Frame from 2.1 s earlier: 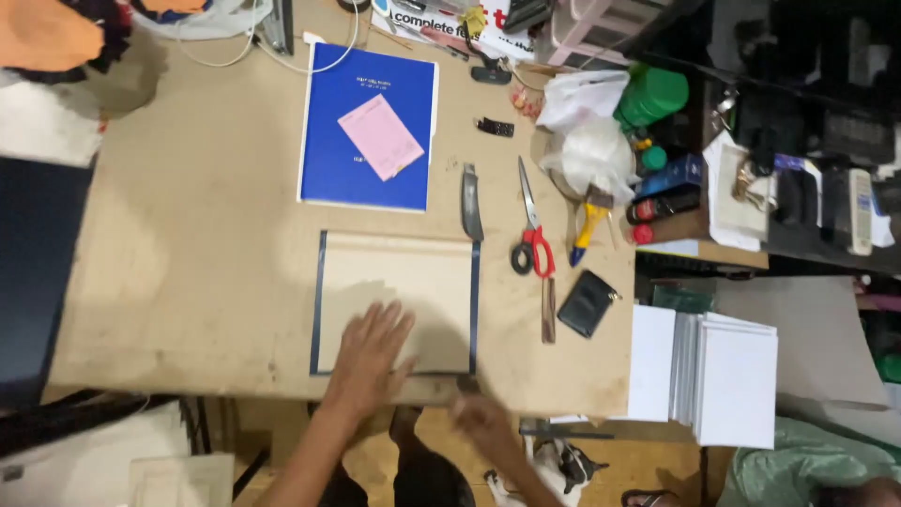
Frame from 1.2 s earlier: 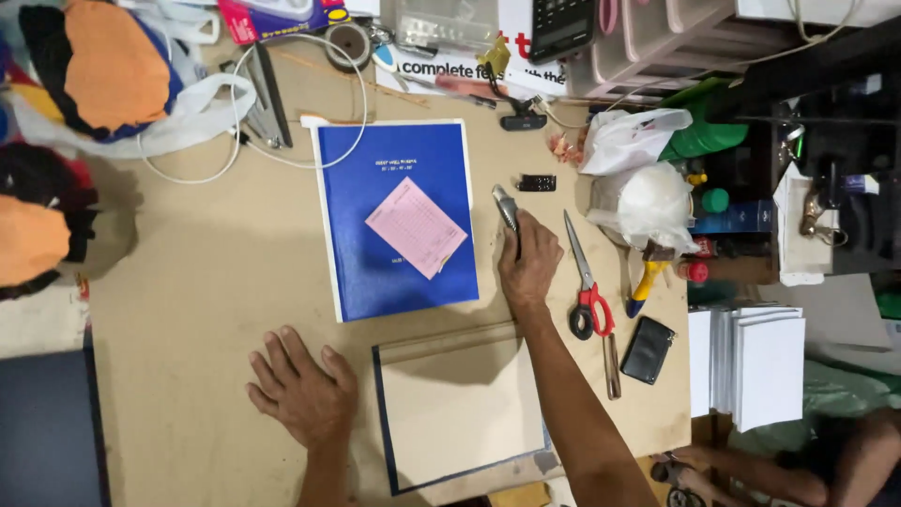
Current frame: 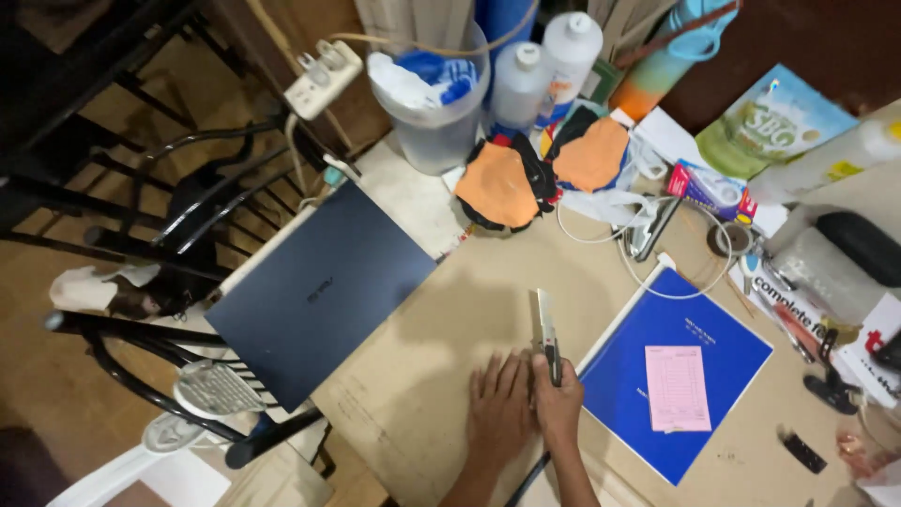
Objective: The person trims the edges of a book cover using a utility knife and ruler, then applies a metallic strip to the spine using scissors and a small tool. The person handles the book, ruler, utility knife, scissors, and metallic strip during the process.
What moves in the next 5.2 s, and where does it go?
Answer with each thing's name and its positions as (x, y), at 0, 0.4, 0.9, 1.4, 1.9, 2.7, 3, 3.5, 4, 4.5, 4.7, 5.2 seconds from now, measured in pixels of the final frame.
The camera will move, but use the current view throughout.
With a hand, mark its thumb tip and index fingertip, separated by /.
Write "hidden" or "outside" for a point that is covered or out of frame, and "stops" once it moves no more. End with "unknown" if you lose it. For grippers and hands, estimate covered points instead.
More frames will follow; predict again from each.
black-handled utility knife: (549, 342) (543, 350) (545, 347) (546, 351) (554, 356) outside outside outside outside outside outside outside
long beige cardboard strip: hidden hidden hidden hidden (343, 77) outside outside outside outside outside outside outside
left hand: (531, 397)/(525, 358) (406, 114)/(404, 106) (389, 16)/(395, 3) (428, 20)/(421, 30) (379, 96)/(358, 89) outside outside outside outside outside outside outside
right hand: (539, 355)/(539, 370) (528, 358)/(533, 386) (531, 357)/(533, 374) (533, 359)/(538, 377) (534, 355)/(537, 372) outside outside outside outside outside outside outside

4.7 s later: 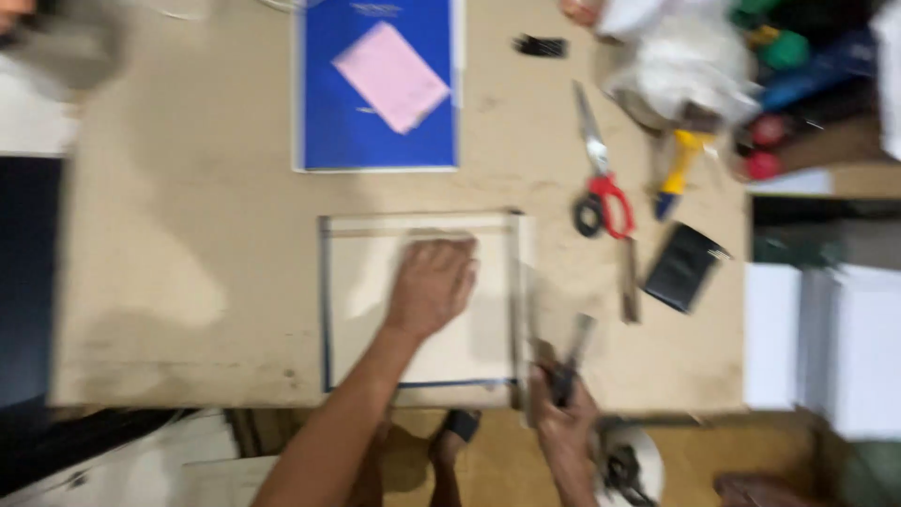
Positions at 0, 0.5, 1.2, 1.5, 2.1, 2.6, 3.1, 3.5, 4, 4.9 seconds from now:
black-handled utility knife: (569, 370) (528, 366) (535, 364) (552, 368) (569, 353) (536, 301) (525, 290) (523, 286) (524, 288) (524, 350)
long beige cardboard strip: (528, 321) (509, 329) (515, 328) (523, 324) (522, 319) (519, 322) (516, 321) stops
left hand: (473, 266)/(474, 244) (508, 304)/(516, 253) (514, 308)/(522, 254) (514, 315)/(515, 251) (512, 320)/(514, 251) (512, 327)/(515, 250) (508, 330)/(512, 249) (502, 346)/(512, 248) (501, 341)/(511, 248) (506, 334)/(511, 247)
right hand: (537, 373)/(542, 367) (517, 372)/(516, 385) (520, 371)/(516, 374) (534, 373)/(537, 374) (576, 365)/(560, 403) (539, 318)/(553, 283) (530, 312)/(544, 271) (525, 309)/(537, 267) (528, 305)/(536, 263) (530, 376)/(539, 329)

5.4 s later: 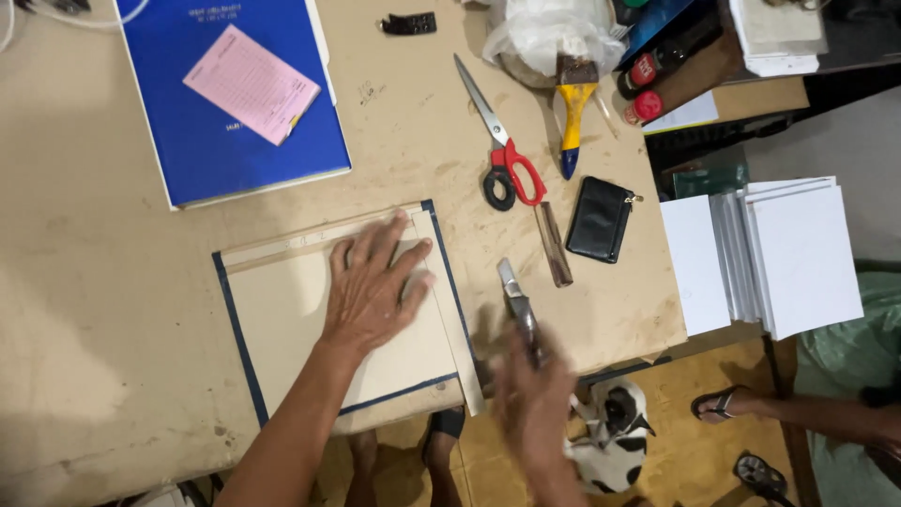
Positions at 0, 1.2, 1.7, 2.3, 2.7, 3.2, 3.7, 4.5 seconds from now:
beige book cover with navy edges: (345, 313) (347, 370) (344, 367) (344, 366) (342, 367) (343, 365) (345, 366) (348, 372)
long beige cardboard strip: (448, 314) (422, 331) stops
left hand: (427, 280)/(427, 246) (386, 264)/(337, 276) (384, 266)/(372, 267) (383, 269)/(365, 248) (383, 268)/(367, 249) (381, 269)/(369, 254) (382, 269)/(371, 262) (384, 269)/(330, 274)
right hand: (510, 323)/(496, 341) (455, 412)/(456, 394) stops

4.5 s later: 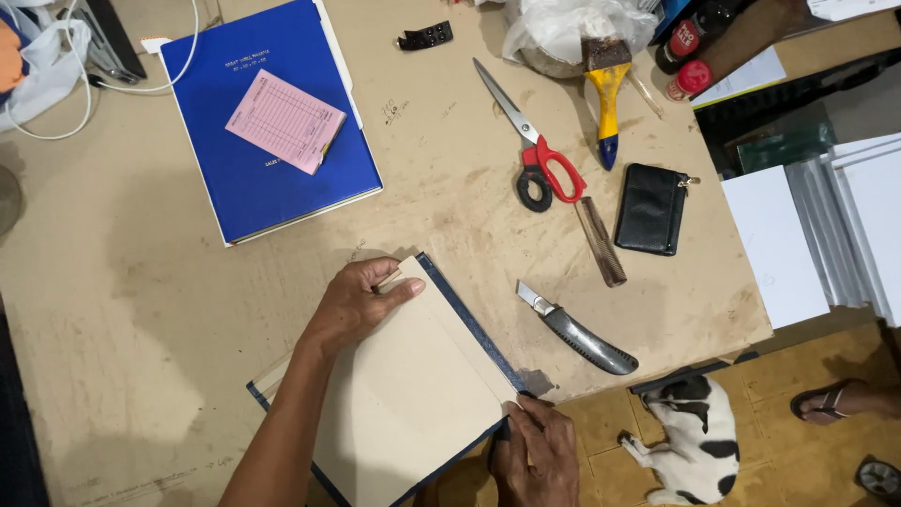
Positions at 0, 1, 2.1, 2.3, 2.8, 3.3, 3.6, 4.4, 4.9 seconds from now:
left hand: (422, 283)/(370, 293) (418, 284)/(393, 295) (419, 283)/(367, 290) (419, 283)/(370, 293) (420, 284)/(396, 277) (421, 285)/(401, 270) (420, 284)/(400, 271) (422, 290)/(402, 263) (431, 302)/(429, 287)

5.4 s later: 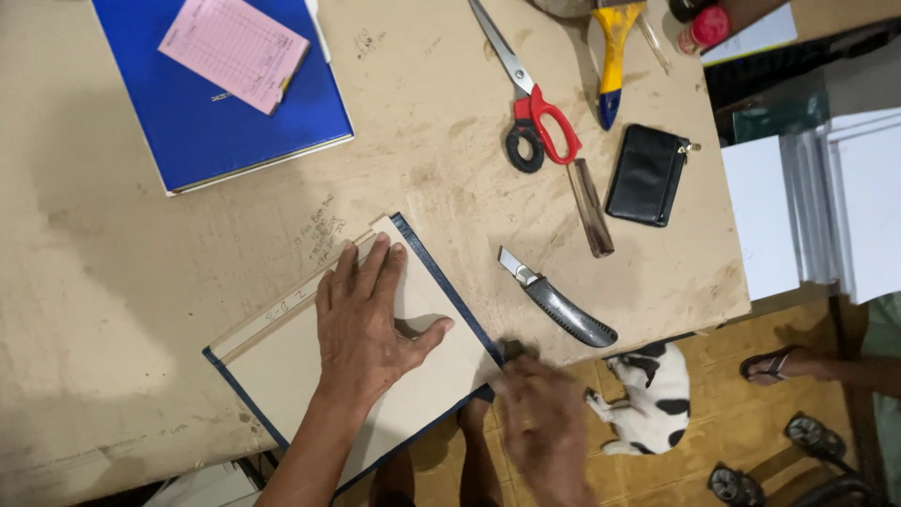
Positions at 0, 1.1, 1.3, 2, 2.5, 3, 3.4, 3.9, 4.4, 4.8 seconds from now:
black-handled utility knife: (558, 303) (451, 282) (447, 281) (487, 347) (529, 375) (519, 350) (448, 348) (439, 335) (436, 333) (431, 333)
beige book cover with navy edges: (360, 351) (354, 352) (353, 353) (352, 356) (357, 365) (425, 388) (407, 390) (417, 383) stops
long beige cardboard strip: (442, 306) (426, 308) (424, 308) (433, 312) (438, 321) (454, 239) stops
left hand: (447, 326)/(398, 251) (450, 330)/(403, 253) (449, 330)/(403, 252) (450, 329)/(403, 253) (395, 324)/(336, 256) (376, 389)/(308, 358) (345, 334)/(285, 291) (332, 326)/(321, 319) (338, 328)/(320, 337) (339, 331)/(324, 333)
right hand: (495, 386)/(503, 370) (460, 309)/(457, 266) (457, 308)/(453, 267) (502, 376)/(489, 324) (514, 400)/(533, 356) (503, 373)/(511, 328) (441, 372)/(453, 325) (434, 356)/(441, 312) (435, 354)/(436, 308) (428, 357)/(428, 307)

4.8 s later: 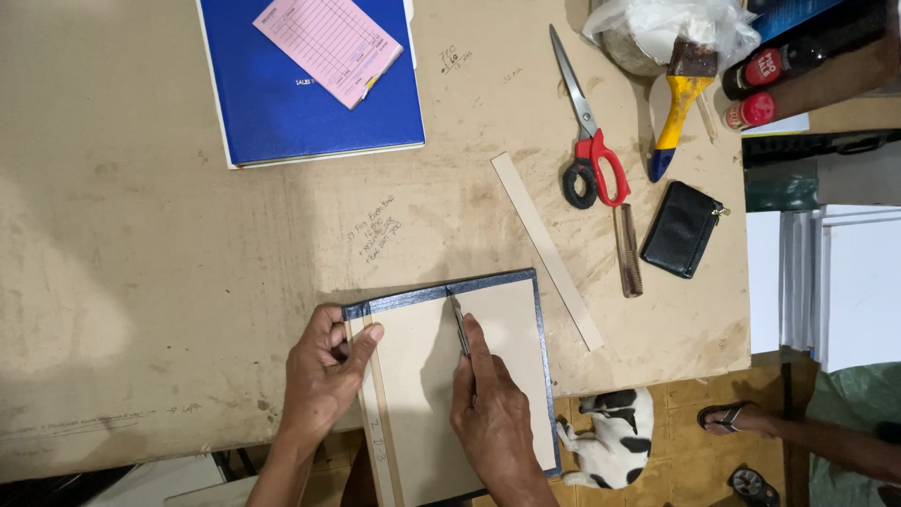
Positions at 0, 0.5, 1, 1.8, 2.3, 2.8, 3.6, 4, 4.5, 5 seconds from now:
black-handled utility knife: (465, 344) (466, 350) (433, 366) (430, 372) (523, 458) outside hidden hidden hidden hidden
beige book cover with navy edges: (452, 393) (453, 394) (471, 394) (472, 397) (467, 447) outside hidden hidden hidden hidden
left hand: (377, 329)/(359, 328) (376, 328)/(357, 328) (396, 338)/(387, 334) (394, 338)/(376, 333) (379, 422)/(378, 369) outside unknown
right hand: (461, 366)/(470, 318) (465, 378)/(472, 330) (430, 389)/(439, 341) (429, 396)/(434, 350) (515, 487)/(512, 437) outside unknown

